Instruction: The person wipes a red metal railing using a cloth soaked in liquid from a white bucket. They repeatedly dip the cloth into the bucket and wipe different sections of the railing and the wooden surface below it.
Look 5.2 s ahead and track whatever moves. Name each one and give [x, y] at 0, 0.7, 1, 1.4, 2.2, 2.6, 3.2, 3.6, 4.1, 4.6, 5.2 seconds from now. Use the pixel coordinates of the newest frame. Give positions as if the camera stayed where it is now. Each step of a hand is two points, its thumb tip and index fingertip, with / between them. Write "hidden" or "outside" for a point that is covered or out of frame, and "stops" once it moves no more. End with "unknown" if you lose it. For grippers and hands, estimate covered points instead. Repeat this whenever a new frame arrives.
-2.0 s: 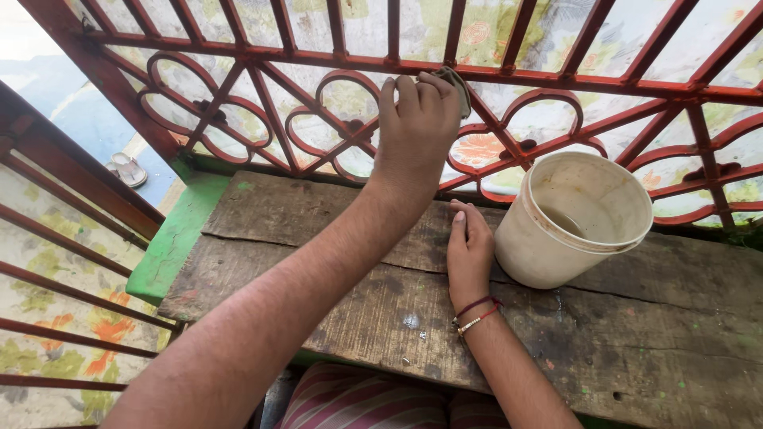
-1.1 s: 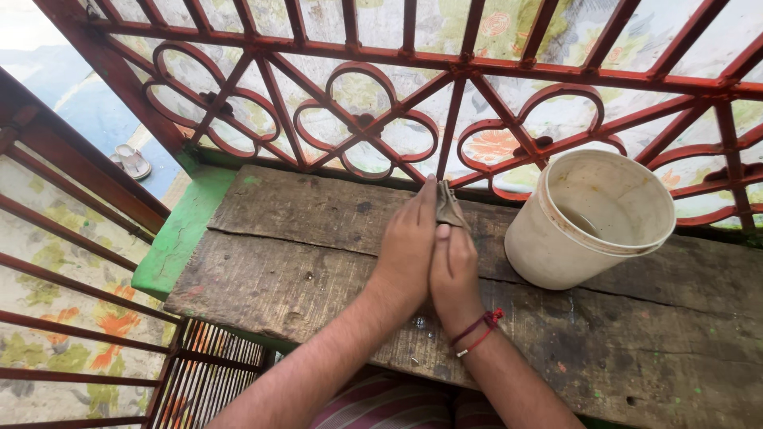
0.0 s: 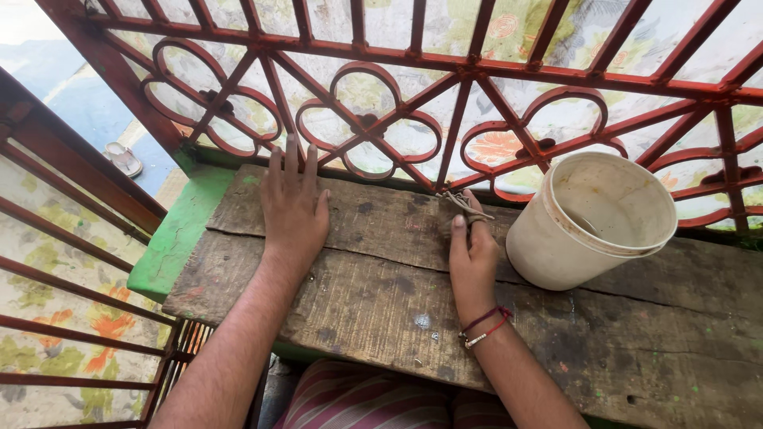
small grey cloth: [466, 207] [427, 214] [438, 129] [432, 152] [422, 195] [425, 179] [418, 214] [352, 173] [380, 165] [383, 170] [390, 182]
left hand: [322, 197]/[311, 148] [311, 193]/[287, 138] stops
right hand: [458, 219]/[468, 191] [434, 228]/[434, 192] [469, 150]/[441, 104] [448, 165]/[431, 132] [444, 207]/[424, 176] [447, 192]/[426, 162] [435, 216]/[419, 188] [372, 193]/[345, 164] [399, 192]/[370, 169] [394, 200]/[372, 174] [416, 201]/[392, 173]

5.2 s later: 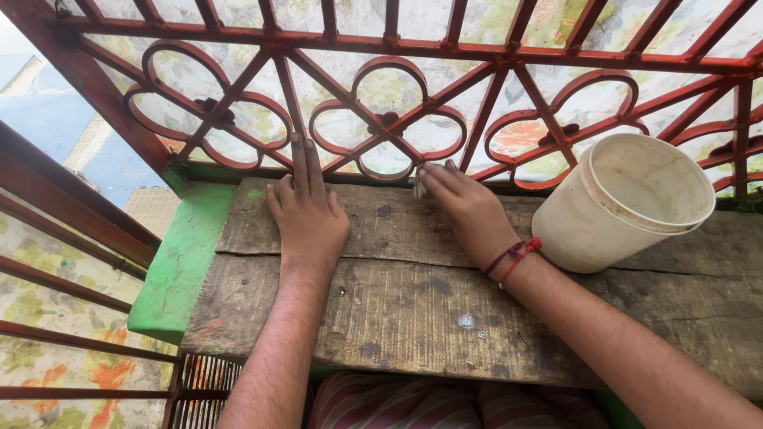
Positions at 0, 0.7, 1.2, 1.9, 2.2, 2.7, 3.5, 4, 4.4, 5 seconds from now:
small grey cloth: [421, 181] [444, 179] [427, 174] [441, 195] [452, 184] [426, 182] [443, 190] [420, 183] [410, 187] [383, 179]
right hand: [449, 198]/[423, 171] [453, 186]/[455, 161] [448, 188]/[442, 177] [468, 200]/[440, 177] [463, 191]/[456, 169] [439, 187]/[441, 185] [443, 188]/[444, 189] [428, 182]/[418, 181] [413, 188]/[405, 184] [403, 196]/[381, 153]

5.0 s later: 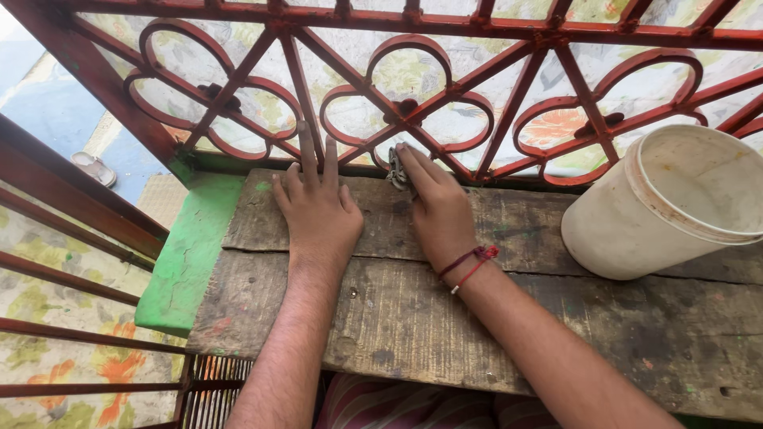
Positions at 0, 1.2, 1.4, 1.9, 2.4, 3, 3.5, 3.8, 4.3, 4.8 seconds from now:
small grey cloth: [398, 170] [383, 169] [389, 168] [383, 176] [390, 163] [395, 160] [388, 196] [434, 206] [449, 209] [448, 215]
left hand: [341, 191]/[328, 137] [340, 193]/[327, 140] [342, 192]/[328, 139] [343, 190]/[328, 139] [342, 191]/[327, 139] [341, 191]/[329, 139] [343, 190]/[329, 138] [342, 191]/[328, 138] [350, 199]/[352, 162] [459, 231]/[418, 187]
right hand: [420, 189]/[397, 142] [410, 179]/[391, 169] [419, 179]/[396, 148] [406, 184]/[380, 157] [421, 184]/[396, 150] [406, 171]/[394, 142] [412, 200]/[389, 173] [451, 215]/[433, 200] [463, 233]/[440, 205] [459, 248]/[441, 204]

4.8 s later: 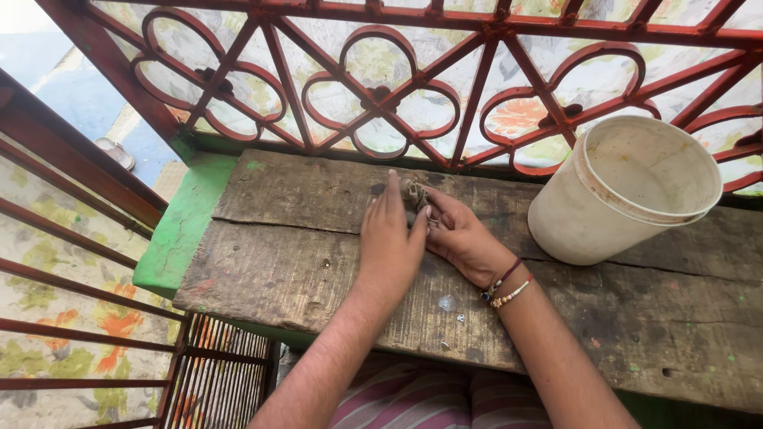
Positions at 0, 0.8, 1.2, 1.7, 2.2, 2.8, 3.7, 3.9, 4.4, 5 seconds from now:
small grey cloth: [416, 199] [437, 191] [426, 190] [420, 176] [426, 115] [442, 122] [442, 98] [454, 113] [462, 103] [465, 75]
left hand: [425, 214]/[390, 172] [437, 227]/[421, 180] [429, 217]/[400, 167] [427, 197]/[407, 161] [417, 151]/[412, 119] [443, 146]/[429, 132] [450, 112]/[439, 117] [444, 163]/[438, 108] [470, 105]/[457, 125] [472, 71]/[457, 95]
right hand: [422, 229]/[413, 189] [443, 191]/[420, 183] [443, 193]/[420, 182] [457, 191]/[435, 180] [456, 201]/[446, 182] [452, 208]/[446, 181] stops

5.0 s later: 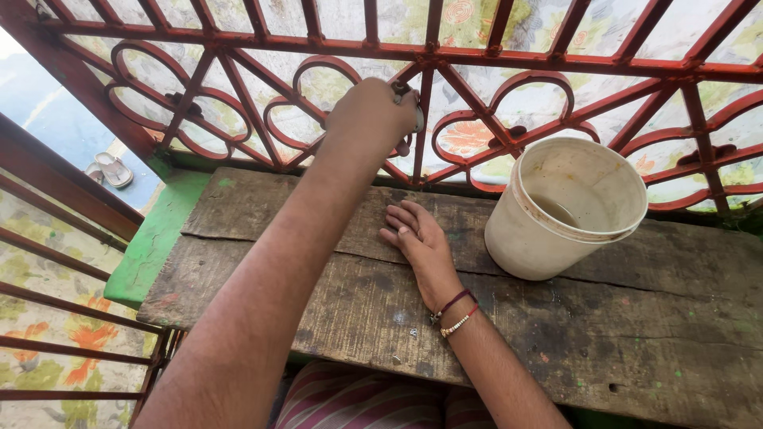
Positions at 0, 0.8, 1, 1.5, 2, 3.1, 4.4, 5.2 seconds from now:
small grey cloth: [407, 100] [406, 99] [404, 102] [405, 116] [386, 137] [399, 180] [411, 128] [411, 115]
left hand: [411, 97]/[402, 118] [399, 133]/[394, 134] [414, 117]/[394, 133] [402, 145]/[389, 121] [389, 162]/[384, 160] [402, 180]/[397, 193] [416, 152]/[407, 142] [407, 145]/[405, 137]
right hand: [402, 227]/[401, 201] [400, 227]/[398, 199] [401, 226]/[398, 199] [403, 230]/[398, 203] [408, 230]/[405, 203] [405, 229]/[404, 202] [407, 224]/[404, 200] [451, 211]/[437, 196]

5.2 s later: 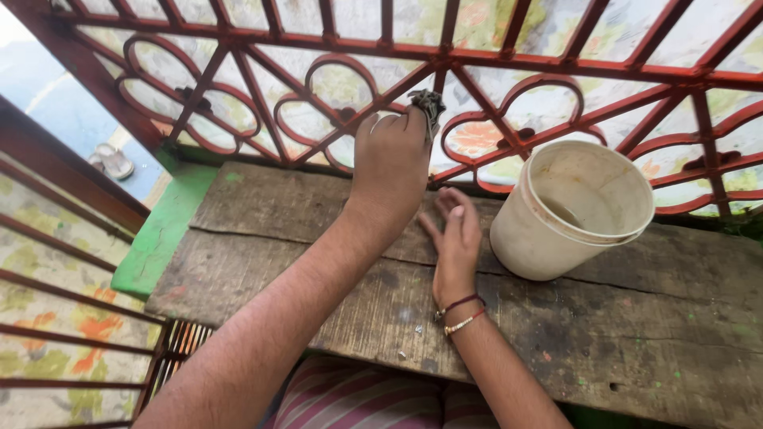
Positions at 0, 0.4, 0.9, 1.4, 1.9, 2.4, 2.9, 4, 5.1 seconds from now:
small grey cloth: [426, 107] [425, 99] [423, 109] [484, 120] [376, 58] [375, 54] [261, 43] [314, 71] [349, 104]
left hand: [420, 138]/[418, 129] [413, 146]/[415, 118] [421, 137]/[417, 129] [453, 157]/[459, 117] [376, 93]/[374, 75] [368, 92]/[361, 68] [275, 66]/[260, 57] [314, 101]/[314, 73] [338, 143]/[336, 93]
right hand: [460, 206]/[447, 190] [467, 212]/[457, 194] [466, 208]/[455, 194] [462, 212]/[450, 197] [457, 207]/[450, 192] [449, 211]/[448, 193] [446, 213]/[450, 190] stops

